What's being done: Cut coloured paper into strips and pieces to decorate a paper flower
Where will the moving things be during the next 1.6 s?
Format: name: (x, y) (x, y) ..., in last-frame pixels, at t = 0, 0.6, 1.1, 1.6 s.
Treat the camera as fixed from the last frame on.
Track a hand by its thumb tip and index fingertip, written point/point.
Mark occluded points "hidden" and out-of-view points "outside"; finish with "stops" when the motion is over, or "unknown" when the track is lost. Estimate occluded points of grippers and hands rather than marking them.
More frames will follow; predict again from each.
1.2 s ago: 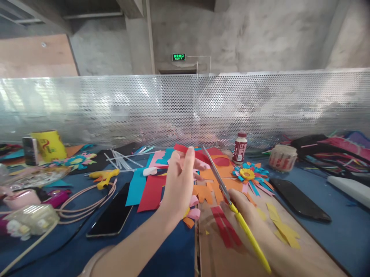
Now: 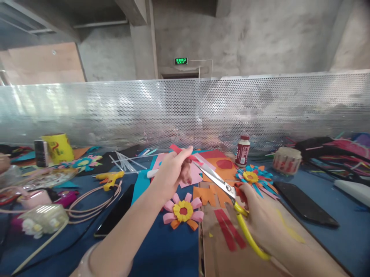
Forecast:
left hand: (195, 149)/(188, 167) (199, 151)/(198, 166) (195, 148)/(190, 164) (199, 151)/(190, 165)
right hand: (239, 210)/(238, 198) (246, 240)/(242, 218) unknown

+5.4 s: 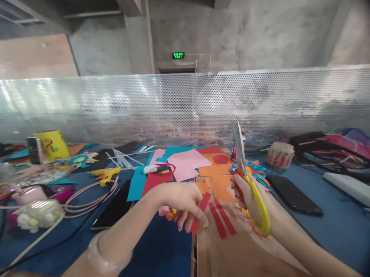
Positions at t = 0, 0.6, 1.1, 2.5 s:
wide red paper strip: (201, 212) (209, 249) stops
red paper strip: (218, 220) (218, 220) (220, 219) (200, 167)
left hand: (211, 221)/(194, 223) (228, 231)/(208, 231) (235, 235)/(218, 210) (211, 171)/(202, 160)
right hand: (233, 179)/(233, 188) (233, 175)/(237, 184) (236, 174)/(244, 186) unknown

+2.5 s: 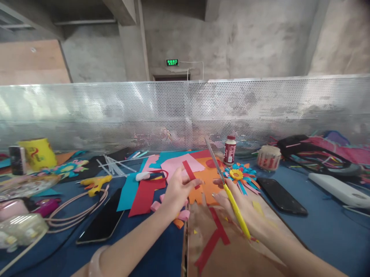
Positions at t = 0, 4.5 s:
red paper strip: (191, 174) (194, 150)
left hand: (201, 177)/(193, 166) (204, 155)/(202, 159)

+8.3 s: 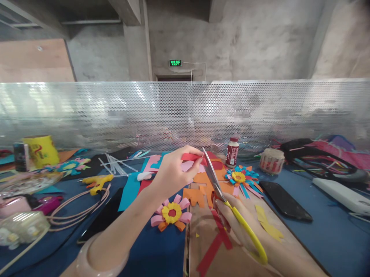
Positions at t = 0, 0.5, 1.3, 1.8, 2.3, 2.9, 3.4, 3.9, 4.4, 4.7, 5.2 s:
yellow-handled scissors: (224, 200) (224, 200) (223, 200) (224, 198) (246, 182) (241, 182) (241, 184) (241, 183) (228, 186) (227, 189) (229, 192)
red paper strip: (194, 158) (194, 158) (192, 156) (179, 145) (207, 225) (209, 233) stops
red paper strip: (223, 232) (223, 232) (223, 232) (223, 232) (223, 232) (223, 230) (224, 229) (219, 208) (192, 157) (198, 136) (205, 144)
left hand: (198, 161)/(203, 157) (199, 160)/(204, 155) (200, 160)/(200, 145) (190, 150)/(186, 134) (216, 241)/(209, 225) (220, 219)/(214, 213) (233, 233)/(219, 223) (226, 208)/(221, 205) (198, 156)/(195, 156) (201, 135)/(199, 135) (215, 142)/(212, 143)
right hand: (223, 206)/(219, 204) (224, 206)/(219, 199) (216, 200)/(215, 214) (230, 211)/(224, 204) (230, 182)/(230, 189) (230, 183)/(232, 190) (229, 182)/(228, 186) (230, 183)/(230, 189) (219, 193)/(221, 195) (218, 192)/(221, 200) (219, 191)/(224, 207)

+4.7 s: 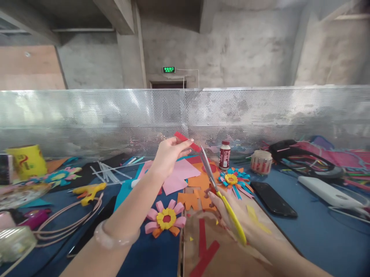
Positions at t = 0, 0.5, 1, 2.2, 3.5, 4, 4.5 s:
red paper strip: (188, 142) (195, 149) stops
left hand: (192, 141)/(190, 141) (204, 148)/(202, 148) (205, 149)/(205, 150) (206, 150)/(205, 150) (207, 150)/(207, 149) (207, 150)/(206, 151) (203, 148)/(202, 149)

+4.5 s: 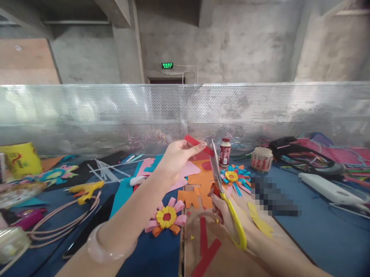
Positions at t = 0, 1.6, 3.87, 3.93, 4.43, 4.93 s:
red paper strip: (199, 145) (187, 143) (190, 154) stops
left hand: (205, 144)/(204, 145) (189, 144)/(189, 143) (199, 157)/(197, 150) stops

